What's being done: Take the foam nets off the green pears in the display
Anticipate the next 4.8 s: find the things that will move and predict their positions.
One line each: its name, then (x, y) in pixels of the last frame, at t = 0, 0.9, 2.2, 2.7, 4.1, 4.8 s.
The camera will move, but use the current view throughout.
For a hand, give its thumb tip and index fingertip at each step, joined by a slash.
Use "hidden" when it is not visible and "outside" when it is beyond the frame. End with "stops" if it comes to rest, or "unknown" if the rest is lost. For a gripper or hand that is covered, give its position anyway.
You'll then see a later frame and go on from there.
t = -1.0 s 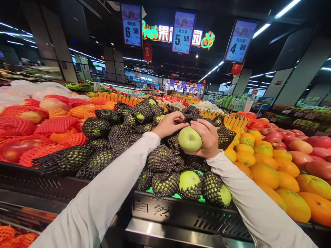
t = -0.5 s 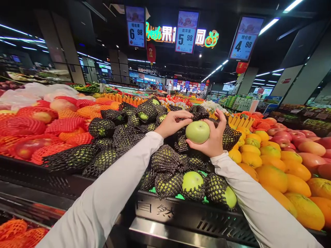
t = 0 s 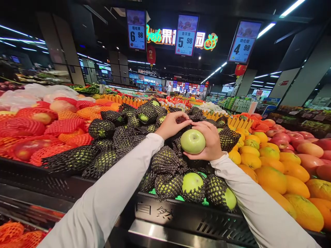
green apple-like fruit: (193, 142) (202, 131) (197, 126) (193, 122) stops
black foam net: (194, 115) (200, 117) (196, 125) (194, 121) (193, 126) (192, 128)
left hand: (193, 122)/(189, 123) (198, 128)/(190, 129) (197, 142)/(202, 113) (193, 135)/(197, 107) (190, 137)/(199, 104) (189, 137)/(199, 107)
right hand: (185, 153)/(191, 129) (189, 136)/(204, 123) (196, 133)/(199, 121) (209, 127)/(204, 123) (204, 123)/(203, 128) (198, 133)/(201, 127)

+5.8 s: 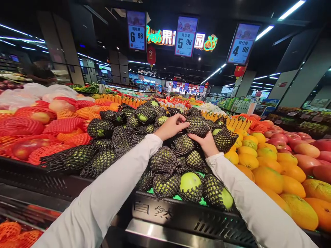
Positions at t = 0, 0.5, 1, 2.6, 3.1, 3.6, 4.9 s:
green apple-like fruit: hidden hidden hidden (191, 106) (191, 106) hidden (191, 120)
left hand: (189, 125)/(185, 122) (185, 125)/(185, 122) (184, 123)/(183, 126) (170, 113)/(172, 101) (183, 112)/(184, 111) (195, 121)/(196, 117) (184, 131)/(189, 126)
right hand: (189, 134)/(199, 124) (189, 134)/(197, 124) (192, 131)/(202, 125) (192, 132)/(190, 133) unknown

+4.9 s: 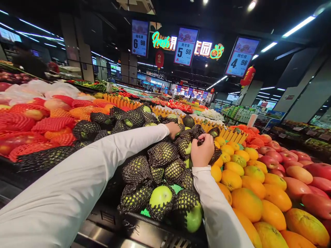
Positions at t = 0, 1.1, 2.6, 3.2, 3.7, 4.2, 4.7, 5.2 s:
green apple-like fruit: (179, 129) (177, 126) (148, 117) (158, 123) (154, 141) (152, 149) (155, 148) (156, 153)
black foam net: (198, 134) (190, 138) hidden (181, 144) (183, 144) (182, 146) (178, 146) (178, 147)
left hand: (172, 139)/(178, 134) (174, 134)/(180, 120) (137, 107)/(164, 117) (164, 125)/(168, 116) (167, 156)/(177, 128) (164, 158)/(177, 136) (166, 164)/(176, 138) (165, 169)/(181, 141)
right hand: (198, 140)/(199, 139) (185, 144)/(193, 136) unknown

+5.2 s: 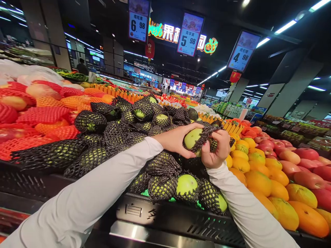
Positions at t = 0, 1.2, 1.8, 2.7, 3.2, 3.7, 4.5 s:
green apple-like fruit: (194, 140) (196, 129) (206, 129) (206, 129) (207, 131) (210, 128) (211, 128)
black foam net: (209, 134) (204, 128) (207, 130) (207, 127) (208, 128) (210, 127) (211, 130)
left hand: (194, 157)/(206, 130) (199, 136)/(198, 120) (195, 132)/(188, 129) (194, 130)/(192, 127) (191, 130)/(191, 123) (179, 125)/(180, 121) (182, 120)/(182, 118)
right hand: (205, 142)/(206, 136) (185, 138)/(202, 120) (197, 133)/(218, 119) (199, 132)/(218, 118) (200, 134)/(226, 122) (204, 133)/(223, 119) (207, 128)/(219, 121)

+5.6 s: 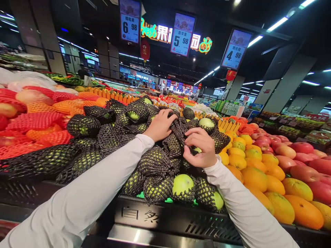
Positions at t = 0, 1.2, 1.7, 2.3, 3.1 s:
black foam net: (179, 127) (186, 120) (202, 116) (197, 119) (190, 125)
left hand: (169, 128)/(177, 119) (173, 122)/(181, 117) (179, 130)/(185, 123) (182, 126)/(185, 121) (181, 129)/(185, 125)
right hand: (185, 147)/(187, 152) (189, 134)/(186, 133) (194, 129)/(195, 122) (189, 132)/(195, 121) (183, 135)/(180, 128)

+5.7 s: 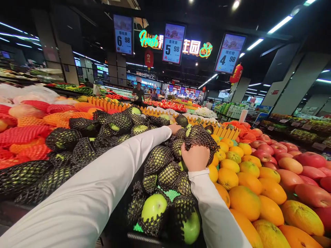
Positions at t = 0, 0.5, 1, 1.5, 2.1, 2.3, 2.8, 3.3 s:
black foam net: (201, 140) (204, 136) (204, 138) (192, 142) (174, 148) (172, 153) (176, 154) (172, 152)
green apple-like fruit: hidden (180, 115) (183, 84) (153, 127) (151, 126) (157, 135) (158, 144) (157, 141)
left hand: (182, 134)/(182, 133) (181, 121)/(181, 110) (186, 96)/(182, 78) (148, 114)/(159, 124) (149, 120)/(159, 125) (154, 126)/(161, 136) (162, 145)/(164, 146) (162, 153)/(164, 135)
right hand: (185, 144)/(190, 150) (191, 140)/(193, 144) (188, 140)/(192, 146) unknown

